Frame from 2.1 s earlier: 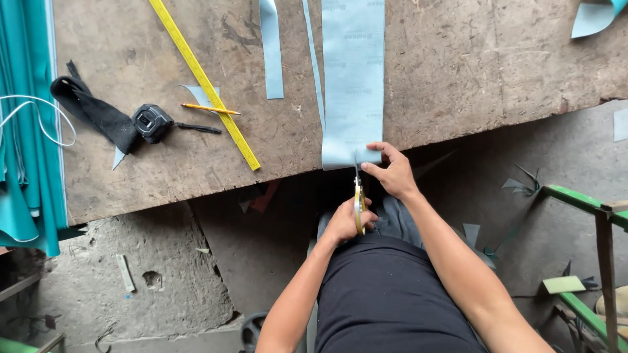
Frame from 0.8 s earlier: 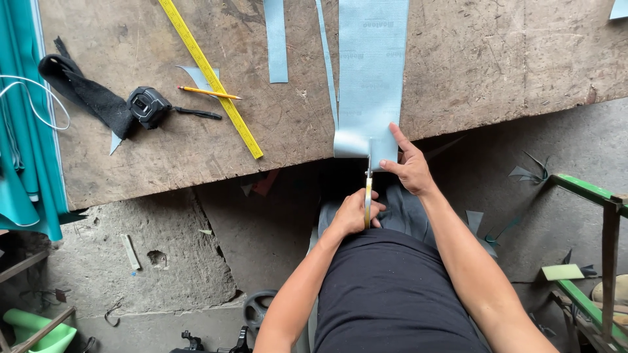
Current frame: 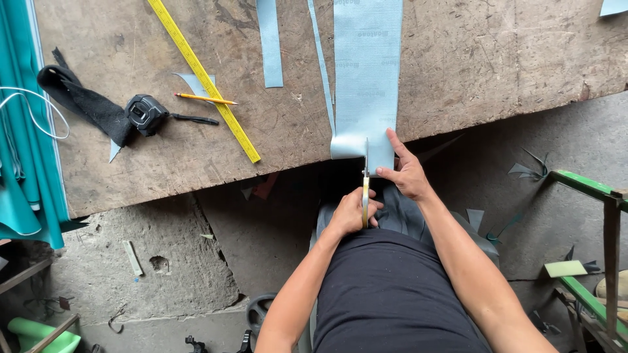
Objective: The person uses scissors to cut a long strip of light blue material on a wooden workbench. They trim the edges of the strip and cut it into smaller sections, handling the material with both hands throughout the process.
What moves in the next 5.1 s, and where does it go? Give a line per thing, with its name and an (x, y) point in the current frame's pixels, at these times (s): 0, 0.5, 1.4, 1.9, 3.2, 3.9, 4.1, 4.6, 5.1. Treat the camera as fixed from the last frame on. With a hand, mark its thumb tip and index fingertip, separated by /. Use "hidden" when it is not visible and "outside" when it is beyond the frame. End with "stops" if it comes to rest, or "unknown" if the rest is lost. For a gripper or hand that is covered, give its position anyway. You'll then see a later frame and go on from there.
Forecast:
gold-handled scissors: (366, 182) (364, 172) (365, 164) (365, 159) (371, 145) (371, 127) (373, 123) (373, 118) (381, 94)
long light blue material strip: (366, 86) (366, 84) (369, 82) (370, 84) (373, 88) (374, 85) (374, 85) (378, 72) (379, 62)
left hand: (374, 210)/(375, 197) (373, 201)/(373, 188) (373, 191)/(371, 186) (369, 187)/(368, 184) (377, 173)/(374, 172) (379, 157)/(379, 156) (380, 154)/(379, 153) (382, 145)/(381, 143) (391, 122)/(392, 118)
right hand: (376, 171)/(388, 131) (375, 174)/(387, 134) (378, 187)/(384, 149) (378, 192)/(385, 154) (381, 199)/(383, 160) (387, 197)/(384, 163) (389, 197)/(385, 163) (396, 166)/(396, 149) (399, 61)/(411, 19)

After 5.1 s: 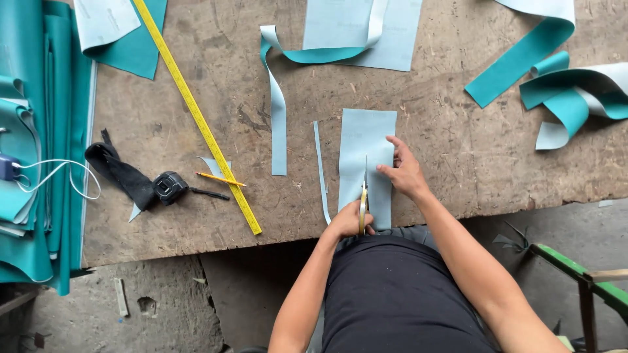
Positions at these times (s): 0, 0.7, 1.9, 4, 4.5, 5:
gold-handled scissors: (364, 196) (364, 187) (368, 162) (353, 180) stops
long light blue material strip: (365, 167) (367, 159) (368, 159) (320, 182) stops
light blue and teal strip: hidden hidden hidden (611, 175) outside outside
left hand: (371, 221)/(373, 215) (369, 211)/(368, 208) (372, 187)/(373, 186) (348, 208)/(337, 190) (351, 208)/(343, 187) (354, 208)/(344, 188)
right hand: (381, 168)/(391, 138) (379, 164)/(386, 126) (382, 147)/(390, 114) outside unknown

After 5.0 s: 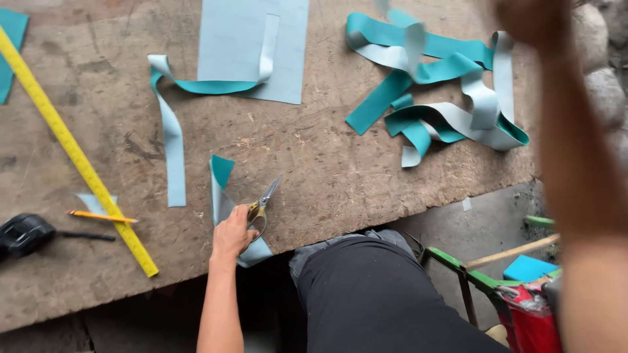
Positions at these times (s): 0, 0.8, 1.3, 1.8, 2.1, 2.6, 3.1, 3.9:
gold-handled scissors: (259, 206) (225, 181) (196, 249) (206, 134) (136, 57) (210, 233) (222, 240) (246, 324)
long light blue material strip: (225, 208) (232, 233) (213, 219) (209, 158) (205, 104) (205, 129) (201, 179) (219, 236)
light blue and teal strip: (446, 69) (387, 58) (387, 58) (387, 58) (387, 58) (387, 58) (387, 58) hidden
left hand: (258, 234)/(247, 215) (238, 201)/(229, 195) (221, 259)/(202, 254) (242, 157)/(230, 154) (179, 76)/(174, 84) (237, 240)/(224, 245) (248, 255)/(236, 251) (252, 349)/(250, 328)
right hand: (449, 13)/(446, 26) (240, 248)/(247, 220) (228, 233)/(224, 232) unknown

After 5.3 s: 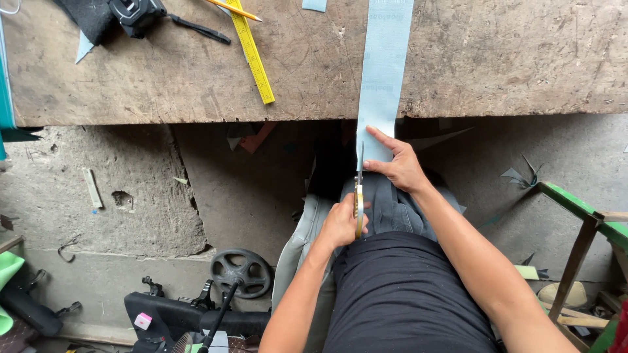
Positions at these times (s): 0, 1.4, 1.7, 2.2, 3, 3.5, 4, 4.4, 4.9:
gold-handled scissors: (359, 191) (364, 185) (364, 187) (365, 186) (369, 183) (372, 180) (374, 178) (377, 176) (375, 169)
long light blue material strip: (383, 83) (401, 71) (402, 74) (402, 76) (409, 69) (418, 66) (426, 61) (429, 54) (439, 36)
left hand: (367, 221)/(367, 208) (371, 215)/(366, 197) (368, 216)/(360, 193) (371, 217)/(369, 199) (374, 214)/(374, 201) (377, 210)/(376, 197) (378, 209)/(377, 192) (380, 205)/(376, 185) (386, 199)/(373, 180)
right hand: (364, 164)/(371, 127) (372, 155)/(379, 120) (371, 154)/(380, 118) (373, 157)/(384, 117) (376, 156)/(384, 121) (381, 152)/(391, 117) (386, 152)/(395, 117) (385, 149)/(394, 115) (388, 135)/(398, 101)

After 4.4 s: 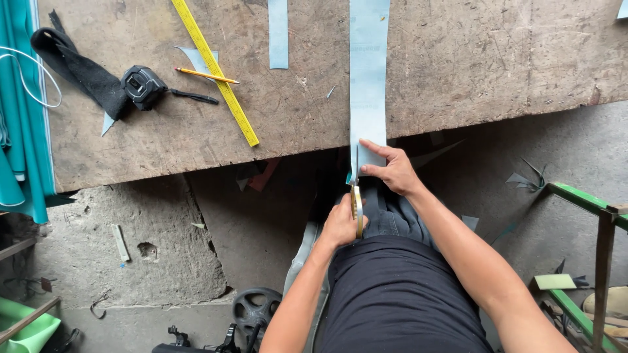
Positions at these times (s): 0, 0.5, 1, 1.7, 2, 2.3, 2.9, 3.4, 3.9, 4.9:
gold-handled scissors: (357, 194) (354, 188) (343, 168) (329, 181) (325, 175) (327, 173) (321, 168) (321, 167) (323, 167) (328, 171)
long light blue material strip: (368, 88) (371, 77) (368, 47) (358, 68) (352, 61) (354, 61) (350, 58) (349, 58) (354, 61) (353, 97)
left hand: (362, 220)/(359, 203) (367, 214)/(356, 198) (349, 202)/(341, 186) (329, 208)/(327, 197) (325, 202)/(325, 192) (324, 203)/(326, 190) (321, 199)/(325, 187) (322, 200)/(324, 186) (323, 199)/(327, 188) (328, 199)/(328, 184)
right hand: (359, 169)/(362, 139) (359, 157)/(362, 127) (351, 139)/(362, 112) (334, 152)/(349, 117) (330, 142)/(343, 107) (330, 143)/(344, 106) (328, 139)/(338, 108) (326, 141)/(338, 109) (329, 142)/(340, 115) (337, 139)/(348, 111)

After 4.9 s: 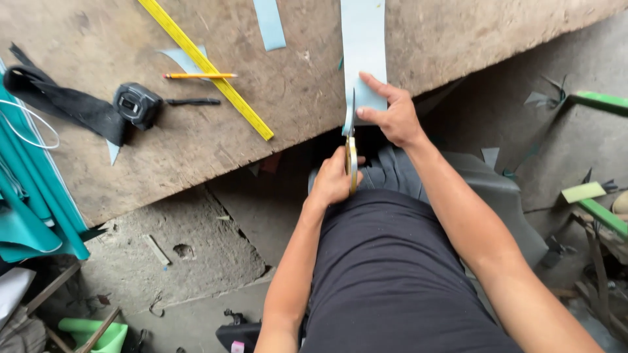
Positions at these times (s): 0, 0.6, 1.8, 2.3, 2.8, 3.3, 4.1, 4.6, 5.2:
long light blue material strip: (365, 59) (360, 45) (357, 15) (360, 14) (360, 18) (360, 21) (363, 19) (357, 18) (359, 14)
right hand: (356, 111)/(362, 76) (347, 121)/(355, 80) (349, 104)/(352, 67) (349, 107)/(353, 71) (351, 111)/(355, 76) (348, 126)/(353, 87) stops

